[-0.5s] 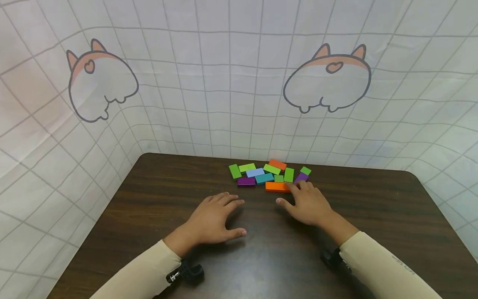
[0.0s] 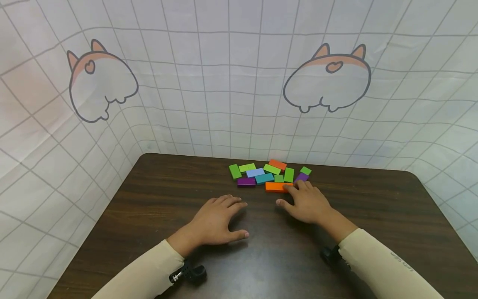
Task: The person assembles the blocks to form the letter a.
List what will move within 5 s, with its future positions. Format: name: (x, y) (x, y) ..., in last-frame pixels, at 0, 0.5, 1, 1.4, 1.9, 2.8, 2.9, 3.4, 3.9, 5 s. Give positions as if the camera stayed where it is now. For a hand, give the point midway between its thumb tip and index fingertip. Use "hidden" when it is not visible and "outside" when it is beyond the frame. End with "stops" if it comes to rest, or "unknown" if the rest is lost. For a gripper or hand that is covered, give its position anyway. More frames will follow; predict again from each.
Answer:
long orange block: (279, 187) (280, 194) (283, 197) (285, 200) stops
left hand: (247, 215) (249, 217) (252, 219) (258, 218) (267, 216) (283, 217) (283, 217) (282, 218) (280, 220) unknown
right hand: (279, 193) (280, 196) (282, 199) (283, 201) (285, 202) (286, 202) (286, 202) (286, 190) (279, 180) (283, 177)

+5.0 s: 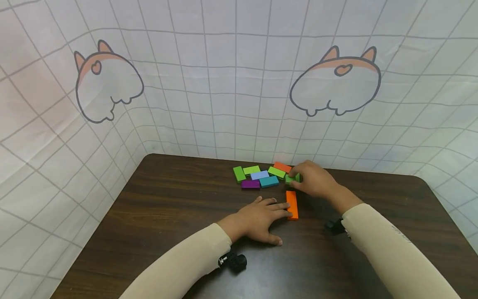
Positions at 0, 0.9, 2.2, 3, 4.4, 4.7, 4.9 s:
small green square block: (289, 179) (309, 197) (308, 223) (298, 225) (293, 225) stops
right hand: (287, 180) (307, 199) (307, 221) (300, 224) (288, 210) stops

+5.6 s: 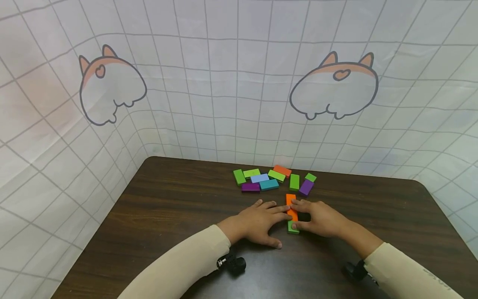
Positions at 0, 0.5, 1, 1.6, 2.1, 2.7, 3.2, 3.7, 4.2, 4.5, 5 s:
teal block: (269, 185) (269, 185) (270, 185) (271, 188) (271, 188) (272, 189) (275, 192) stops
left hand: (285, 227) (268, 203) (264, 192) (266, 193) (266, 191) (266, 188) (270, 190) (271, 192) (272, 193) (273, 193) (265, 189)

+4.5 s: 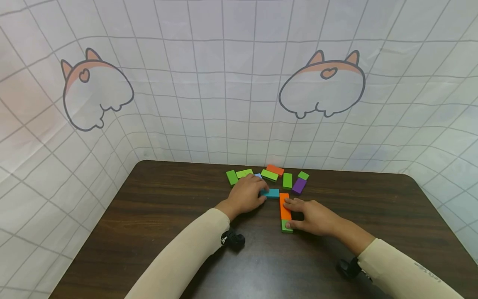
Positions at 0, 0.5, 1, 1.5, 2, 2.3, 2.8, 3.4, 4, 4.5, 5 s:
left hand: (266, 192) (257, 189) (245, 188) (243, 189) (245, 189) (248, 189) (250, 190) (250, 191) (244, 185) (235, 181) (233, 179)

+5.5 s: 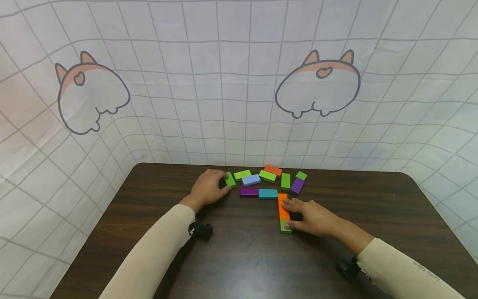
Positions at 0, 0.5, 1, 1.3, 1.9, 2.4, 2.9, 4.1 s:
green rectangular block: (230, 179) (228, 180) (237, 191) (247, 201) (263, 222) (271, 234) (275, 243) (286, 245)
left hand: (229, 181) (227, 181) (235, 193) (243, 201) (259, 222) (267, 233) (271, 240) (281, 244)

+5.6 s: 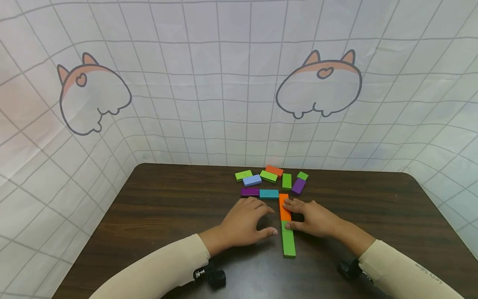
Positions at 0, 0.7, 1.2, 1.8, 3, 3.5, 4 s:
lime green rectangular block: (244, 174) (244, 174) (245, 175) (240, 176) (232, 180) (228, 181) (233, 188)
left hand: (273, 219) (248, 185) (241, 180) (236, 180) (228, 180) (224, 181) (230, 188)

